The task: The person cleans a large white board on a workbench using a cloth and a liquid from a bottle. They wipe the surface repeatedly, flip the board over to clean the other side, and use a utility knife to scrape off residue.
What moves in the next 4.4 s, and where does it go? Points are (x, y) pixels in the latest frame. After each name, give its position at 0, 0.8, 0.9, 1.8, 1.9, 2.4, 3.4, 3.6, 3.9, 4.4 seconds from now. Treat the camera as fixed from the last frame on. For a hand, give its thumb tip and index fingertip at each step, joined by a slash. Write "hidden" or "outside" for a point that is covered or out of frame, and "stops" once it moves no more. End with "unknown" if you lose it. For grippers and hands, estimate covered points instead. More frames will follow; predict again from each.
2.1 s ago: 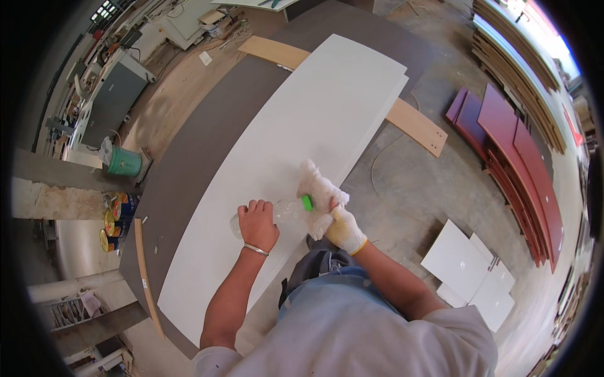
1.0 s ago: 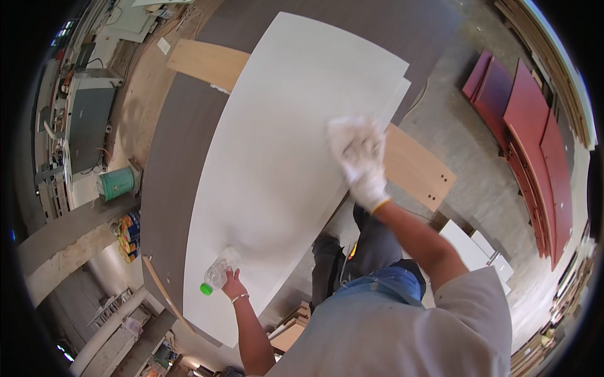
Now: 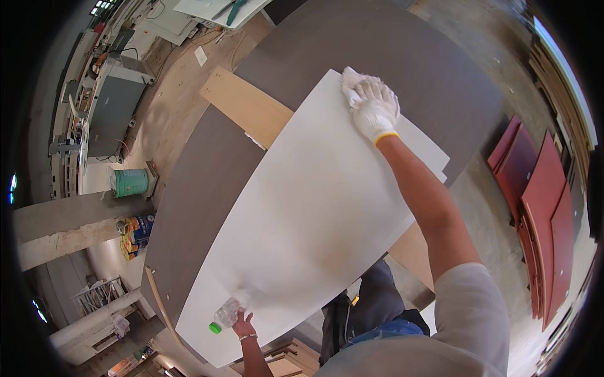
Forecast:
clear plastic bottle with green cap: (226, 314) (225, 310) (223, 312) (239, 313) (236, 313) (179, 275) (171, 268) stops
white cleaning cloth: (366, 92) (383, 103) (357, 108) (244, 194) (224, 237) (235, 206) (206, 261) (188, 298) (218, 330) (360, 189)
left hand: (240, 308)/(231, 305) (235, 306)/(228, 302) (233, 307)/(227, 304) (258, 307)/(244, 303) (253, 306)/(240, 304) (189, 271)/(183, 270) (250, 347)/(241, 344) (251, 347)/(241, 344) (252, 348)/(243, 344) (250, 343)/(245, 337)
right hand: (358, 99)/(359, 82) (370, 112)/(375, 98) (344, 133)/(346, 120) (244, 197)/(242, 189) (226, 242)/(222, 235) (245, 225)/(235, 211) (216, 271)/(207, 263) (194, 307)/(189, 301) (224, 339)/(222, 337) (345, 210)/(340, 187)

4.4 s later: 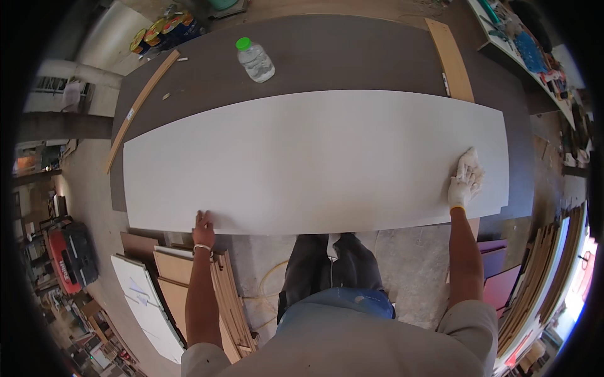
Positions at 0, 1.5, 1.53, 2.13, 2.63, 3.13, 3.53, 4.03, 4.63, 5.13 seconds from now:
white cleaning cloth: (470, 172) (413, 207) (426, 206) (482, 231) (397, 210) (393, 213) (391, 210) (442, 205) (454, 207) (432, 209)
left hand: (207, 226)/(205, 215) (266, 230)/(269, 213) (272, 231)/(275, 213) (285, 225)/(273, 216) (293, 234)/(289, 218) (297, 237)/(297, 217) (303, 237)/(302, 215) (294, 239)/(293, 217) (294, 241)/(287, 219) (291, 245)/(283, 220)
right hand: (445, 174)/(455, 159) (394, 224)/(397, 208) (408, 222)/(413, 205) (480, 232)/(485, 226) (393, 232)/(395, 220) (389, 234)/(391, 220) (374, 232)/(380, 221) (433, 220)/(438, 213) (442, 216)/(448, 207) (421, 226)/(428, 215)

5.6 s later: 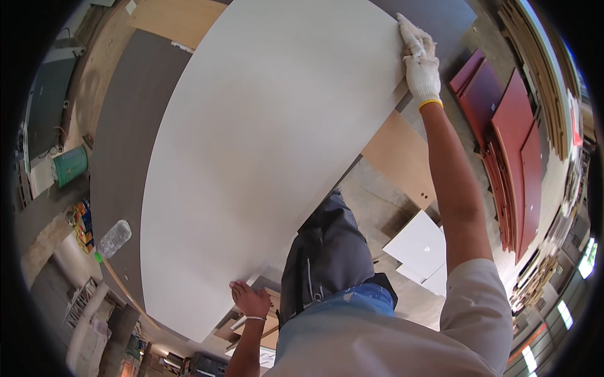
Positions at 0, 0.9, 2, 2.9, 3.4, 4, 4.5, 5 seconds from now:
white cleaning cloth: (415, 40) (323, 176) (344, 114) (187, 43) (131, 182) stops
long white board: (250, 151) (250, 151) (250, 151) (250, 151) (250, 151) (218, 183) (233, 196) (235, 195)
left hand: (259, 292)/(238, 282) (264, 290)/(244, 275) (256, 286)/(239, 274) (270, 273)/(244, 261) (255, 284)/(242, 294) (235, 281)/(242, 275) (258, 291)/(261, 283) (251, 300)/(254, 293)
right hand: (408, 58)/(405, 32) (332, 199)/(325, 188) (341, 145)/(330, 118) (201, 52)/(184, 38) (143, 176)/(128, 181) (148, 194)/(145, 184) (186, 214)/(172, 207) (367, 216)/(340, 205)

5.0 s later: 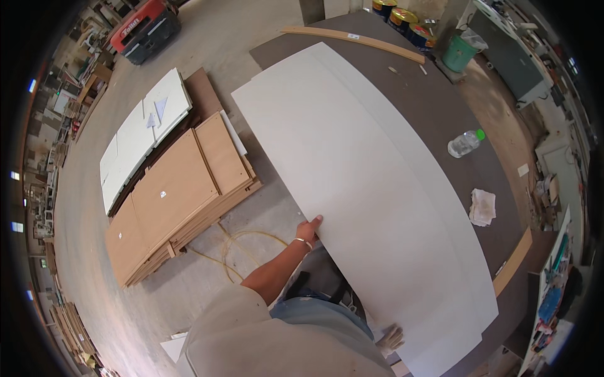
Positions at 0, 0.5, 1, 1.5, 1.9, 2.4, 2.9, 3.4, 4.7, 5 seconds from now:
long white board: (373, 207) (396, 197) (408, 152) (366, 169) (267, 206) (181, 227) (161, 244) (154, 245) (159, 223) (163, 220)
left hand: (321, 216)/(320, 217) (354, 216)/(349, 212) (402, 133)/(406, 132) (324, 158)/(333, 153) (163, 209)/(158, 203) (116, 241)/(111, 238) (116, 257)/(115, 255) (115, 261)/(114, 259) (172, 301)/(171, 298) (156, 255)/(148, 245)
right hand: (377, 339)/(397, 327) (446, 346)/(457, 323) (496, 310)/(510, 305) (489, 317)/(501, 319) (423, 297)/(422, 282) (207, 233)/(198, 228) (144, 215)/(140, 209) (145, 214)/(142, 210) (155, 175)/(153, 168) (192, 208)/(200, 200)

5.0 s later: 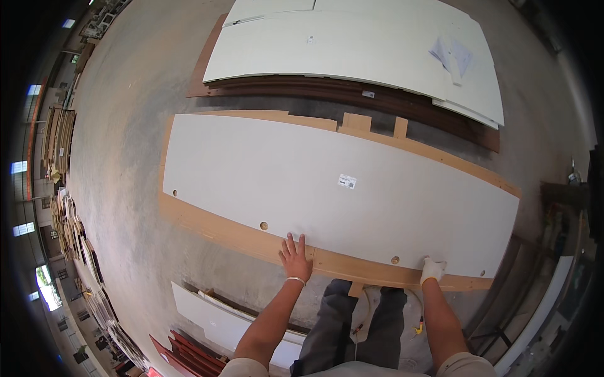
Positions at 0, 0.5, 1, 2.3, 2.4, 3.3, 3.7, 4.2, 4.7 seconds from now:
long white board: (335, 188) (350, 195) (357, 189) (340, 201) (340, 198) (335, 195) (345, 193) stops
left hand: (311, 261)/(301, 235) (306, 249)/(291, 217) (301, 243)/(287, 210) (296, 251)/(279, 229) (298, 248)/(281, 227) (303, 241)/(280, 230) (372, 296)/(370, 284) (440, 295)/(438, 290) (476, 300)/(475, 295)
right hand: (430, 258)/(446, 261) (438, 252)/(434, 256) (434, 251)/(431, 256) (429, 255)/(429, 265) (431, 256)/(428, 263) (431, 253)/(428, 255) (406, 325)/(408, 314) (413, 371)/(414, 368) (415, 368)/(414, 363)

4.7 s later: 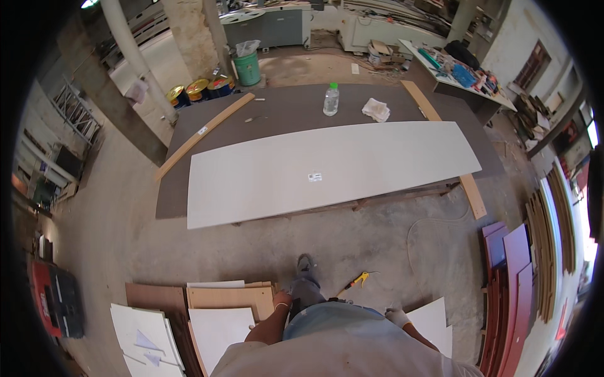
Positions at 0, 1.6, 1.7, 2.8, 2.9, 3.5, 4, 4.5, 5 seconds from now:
clear plastic bottle with green cap: (331, 100) (331, 100) (331, 100) (335, 97) (333, 96) (388, 87) (384, 101) (365, 106) (383, 100)
white cleaning cloth: (376, 110) (397, 96) (398, 99) (404, 137) (406, 137) (405, 126) (407, 115) (464, 176) (484, 169)
left hand: (289, 294)/(287, 292) (326, 126)/(321, 122) (332, 125)/(328, 123) (332, 113)/(321, 106) (333, 109)/(324, 103) (380, 102)/(381, 102) (369, 117)/(371, 107) (351, 122)/(344, 113) (411, 152)/(409, 138)
right hand: (383, 314)/(382, 309) (413, 98)/(405, 94) (412, 101)/(405, 98) (408, 143)/(407, 139) (410, 143)/(410, 138) (415, 126)/(403, 128) (420, 119)/(407, 116) (454, 175)/(454, 175) (475, 170)/(482, 168)

